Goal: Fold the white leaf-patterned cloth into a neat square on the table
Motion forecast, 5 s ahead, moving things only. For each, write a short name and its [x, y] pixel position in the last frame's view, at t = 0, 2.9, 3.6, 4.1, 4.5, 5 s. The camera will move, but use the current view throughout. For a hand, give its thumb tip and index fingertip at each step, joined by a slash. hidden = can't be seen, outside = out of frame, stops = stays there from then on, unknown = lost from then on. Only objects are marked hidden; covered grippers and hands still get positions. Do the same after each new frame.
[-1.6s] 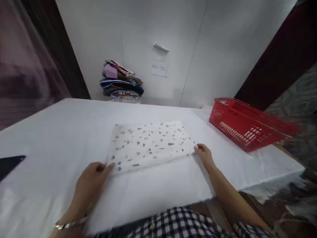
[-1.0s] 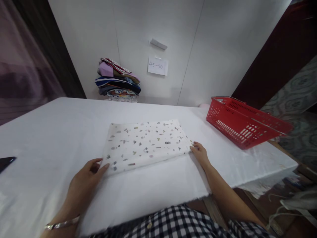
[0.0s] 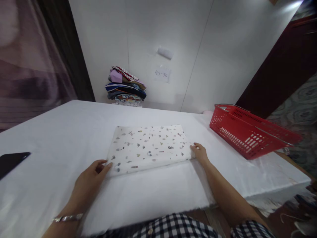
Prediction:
white leaf-patterned cloth: [151, 147] [153, 148] [152, 147] [151, 147] [132, 150] [130, 143]
left hand: [111, 164]/[107, 163] [106, 174]/[107, 168] [117, 144]/[111, 142] [118, 142]/[113, 143] unknown
right hand: [191, 146]/[193, 149] [174, 154]/[174, 147] [181, 136]/[186, 134] [180, 135]/[184, 136] [168, 145]/[171, 141] [168, 145]/[167, 143]

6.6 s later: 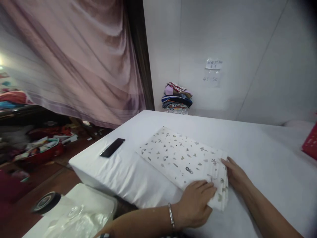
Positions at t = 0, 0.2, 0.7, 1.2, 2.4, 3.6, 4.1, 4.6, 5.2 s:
white leaf-patterned cloth: [183, 159] [182, 158] [176, 151] [180, 156] [175, 152] stops
left hand: [210, 208]/[218, 190] [207, 202]/[217, 187] [198, 175]/[201, 163] [211, 214]/[218, 194] [216, 147]/[216, 149] [218, 147]/[218, 147] [219, 148]/[220, 146] [220, 146]/[219, 144] [216, 147]/[219, 147]
right hand: [220, 160]/[223, 155] [220, 160]/[227, 155] [228, 155]/[227, 152] [231, 154]/[231, 150] [226, 153]/[227, 148] stops

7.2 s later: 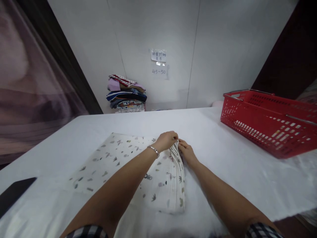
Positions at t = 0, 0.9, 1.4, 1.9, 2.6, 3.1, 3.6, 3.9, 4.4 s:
white leaf-patterned cloth: [127, 162] [127, 161] [127, 162] [127, 161] [127, 160] [129, 161] [135, 164] [140, 173] [146, 173]
left hand: [175, 140]/[177, 140] [170, 142]/[175, 137] [174, 140]/[175, 137] [175, 140]/[176, 141] [168, 137]/[169, 136] [174, 141]/[175, 140] [178, 152]/[174, 147] [131, 158]/[129, 157] [93, 155]/[93, 160]

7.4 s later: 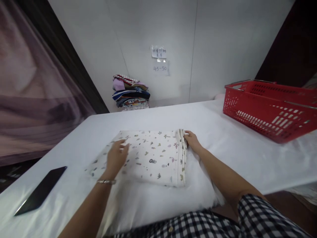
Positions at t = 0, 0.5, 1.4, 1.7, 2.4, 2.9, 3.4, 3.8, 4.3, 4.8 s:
left hand: [128, 145]/[126, 142] [183, 133]/[177, 133] [180, 132]/[179, 137] [179, 132]/[179, 137] [181, 132]/[180, 137] [178, 129]/[179, 133] [184, 135]/[182, 136] [186, 139]/[180, 134] [179, 138]/[179, 135] [180, 137]/[180, 133]
right hand: [183, 136]/[183, 133] [183, 134]/[185, 133] [184, 131]/[185, 133] [183, 133]/[185, 133] [185, 129]/[184, 135] [184, 133]/[184, 134] [184, 132]/[184, 133] [186, 129]/[183, 131] [184, 139]/[186, 138] [185, 133]/[187, 131]

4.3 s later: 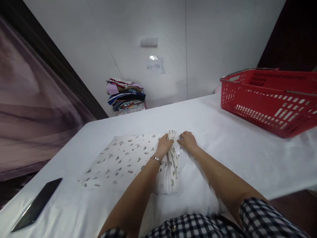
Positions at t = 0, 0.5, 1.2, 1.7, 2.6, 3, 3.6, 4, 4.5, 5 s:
white leaf-patterned cloth: [132, 161] [131, 161] [131, 160] [134, 160] [135, 162] [136, 162] [142, 164] [148, 165] [150, 164] [151, 162]
left hand: [172, 141]/[172, 138] [173, 140]/[173, 135] [176, 141]/[175, 135] [178, 145]/[177, 135] [177, 196]/[178, 179] [174, 189]/[177, 179] [175, 191]/[173, 173] [135, 171]/[134, 161] [107, 165]/[102, 161] [112, 144]/[110, 144]
right hand: [178, 141]/[180, 140] [178, 135]/[180, 132] [177, 132]/[179, 129] [177, 132]/[179, 130] [179, 136]/[180, 133] [179, 138]/[180, 133] [182, 139]/[180, 135] stops

